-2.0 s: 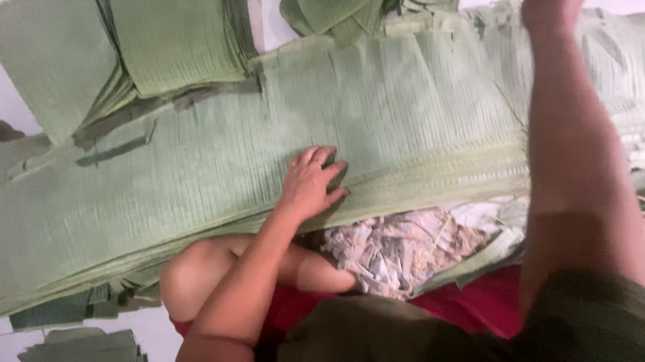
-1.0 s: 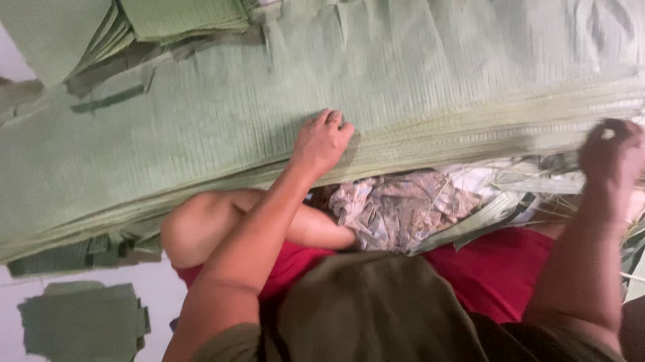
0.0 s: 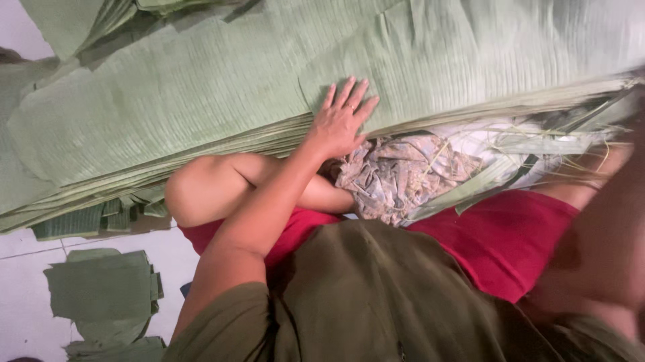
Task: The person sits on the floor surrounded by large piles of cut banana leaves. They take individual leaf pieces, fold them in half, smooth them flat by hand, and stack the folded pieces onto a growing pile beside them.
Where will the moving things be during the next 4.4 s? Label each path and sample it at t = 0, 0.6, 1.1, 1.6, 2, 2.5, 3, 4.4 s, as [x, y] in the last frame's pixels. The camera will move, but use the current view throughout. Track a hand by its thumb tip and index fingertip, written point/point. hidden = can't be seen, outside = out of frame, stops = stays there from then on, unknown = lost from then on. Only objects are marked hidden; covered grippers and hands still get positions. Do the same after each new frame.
long banana leaf: [464, 55] [475, 55] [472, 50] [473, 60] [459, 59] [481, 59] [535, 39] [445, 67]
left hand: [366, 138]/[377, 96] [388, 95]/[397, 80] [391, 99]/[397, 80] [365, 25]/[361, 6] [381, 80]/[386, 54] [384, 85]/[388, 58] [404, 102]/[392, 54] [396, 106]/[409, 90]
right hand: [571, 82]/[577, 78] [421, 115]/[410, 125] [443, 116]/[435, 117] [394, 147]/[386, 155] [352, 165]/[357, 171] [463, 160]/[458, 162] [536, 107]/[520, 114] [449, 121]/[441, 125]

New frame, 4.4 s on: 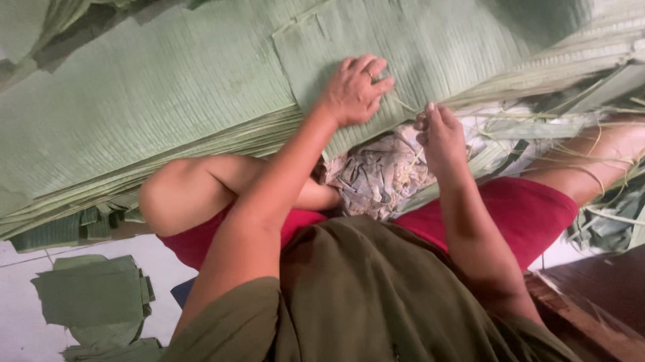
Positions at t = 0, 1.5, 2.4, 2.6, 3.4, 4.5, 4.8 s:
long banana leaf: [423, 55] [407, 56] [512, 47] [418, 63] [404, 62] [461, 67] [419, 66]
left hand: [376, 98]/[389, 81] [362, 79]/[365, 48] [388, 96]/[396, 58] [309, 7]/[307, 2] [364, 78]/[366, 46] [377, 42]/[368, 18] [368, 48]/[364, 13]
right hand: [431, 113]/[423, 116] [517, 165]/[519, 173] [592, 130]/[574, 131] [408, 169]/[400, 170] [462, 188]/[466, 185] [464, 180]/[457, 176] [365, 169]/[360, 176]

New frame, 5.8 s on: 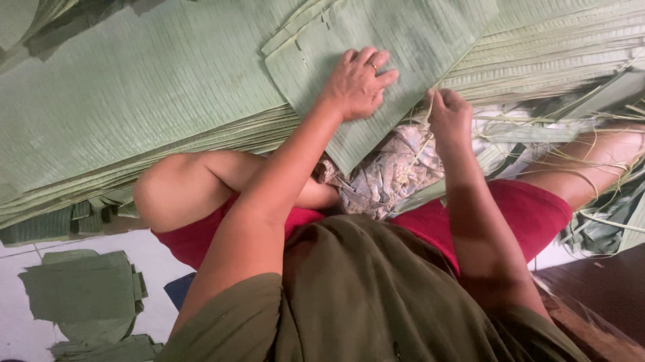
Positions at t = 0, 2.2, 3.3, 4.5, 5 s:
long banana leaf: [383, 65] [344, 86] [341, 85] [375, 36] [357, 68]
left hand: [378, 92]/[391, 77] [366, 77]/[375, 55] [324, 130]/[301, 129] [311, 90]/[300, 68] [315, 102]/[318, 93]
right hand: [431, 90]/[424, 97] [616, 117]/[628, 99] [418, 69]/[435, 44] [389, 89]/[394, 66] [386, 96]/[405, 80]

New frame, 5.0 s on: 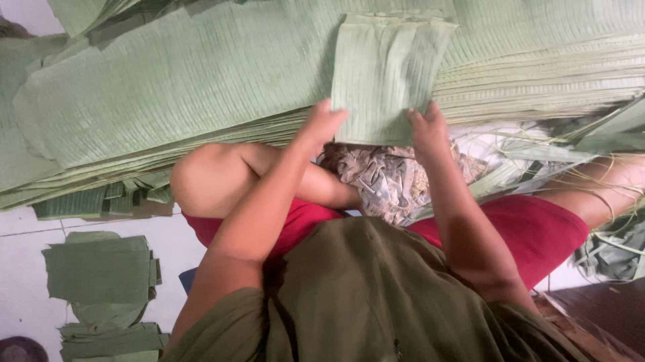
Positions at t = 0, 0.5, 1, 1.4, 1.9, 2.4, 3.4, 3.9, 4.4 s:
long banana leaf: [388, 80] [309, 4] outside outside stops
long banana leaf: [252, 65] [252, 65] [252, 65] [252, 65] [373, 35] [483, 36] [476, 22] [486, 19] [531, 47]
small rounded leaf tip: hidden hidden hidden hidden hidden hidden hidden [313, 68] [345, 76]
left hand: [346, 109]/[348, 101] outside outside [292, 37]/[283, 27] [361, 98]/[365, 87] [361, 117]/[381, 87] [355, 74]/[358, 59] [362, 80]/[358, 60] [368, 79]/[349, 39]
right hand: [412, 108]/[431, 96] [395, 89]/[400, 68] [391, 95]/[395, 71] [395, 97]/[400, 79] [397, 90]/[393, 97] [615, 113]/[632, 98] [475, 89]/[468, 95] [434, 116]/[425, 113] [534, 136]/[517, 132]

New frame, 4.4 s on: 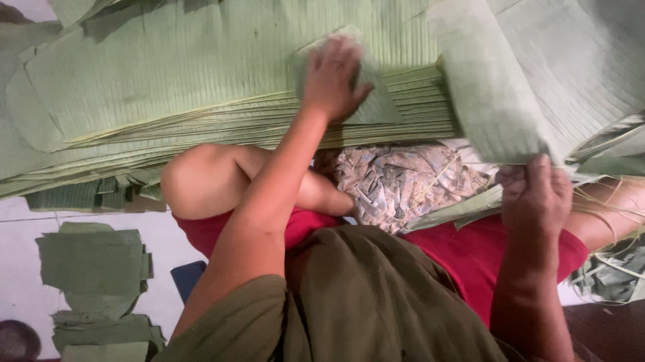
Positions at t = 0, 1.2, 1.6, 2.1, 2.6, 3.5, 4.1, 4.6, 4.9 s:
long banana leaf: [544, 80] [515, 37] [478, 41] [493, 59] [552, 108] [577, 76] [447, 65] [470, 58] [498, 70]
small rounded leaf tip: [348, 80] outside hidden hidden hidden hidden hidden hidden hidden
left hand: [371, 85]/[354, 42] outside [390, 74]/[399, 56] [389, 92]/[400, 71] [392, 96]/[393, 65] [308, 40]/[298, 23] [392, 97]/[399, 76] [392, 101]/[397, 77] [396, 101]/[390, 74]
right hand: [541, 159]/[523, 153] [438, 162]/[432, 172] [380, 138]/[372, 147] [470, 116]/[465, 130] [521, 169]/[510, 168] [571, 117]/[546, 130] [396, 136]/[391, 142] [466, 113]/[460, 117] [486, 149]/[481, 151]

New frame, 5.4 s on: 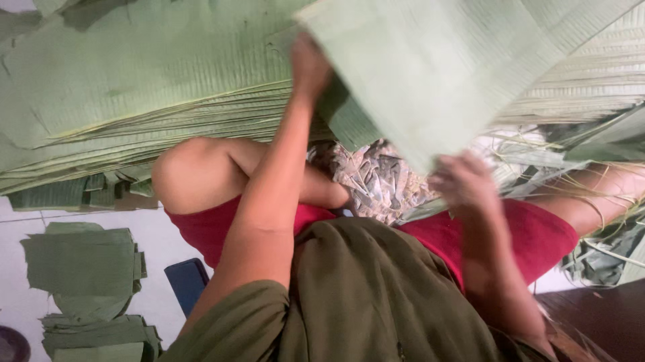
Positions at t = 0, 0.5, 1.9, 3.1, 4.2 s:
long banana leaf: [453, 65] [426, 48] [475, 78] [499, 77] [414, 65]
left hand: [328, 32]/[326, 23] [380, 84]/[387, 64] [362, 39]/[358, 13] [387, 93]/[385, 64] [387, 95]/[396, 75]
right hand: [438, 152]/[439, 157] [406, 123]/[396, 131] [449, 171]/[441, 178] [474, 152]/[467, 149] [449, 104]/[441, 108]

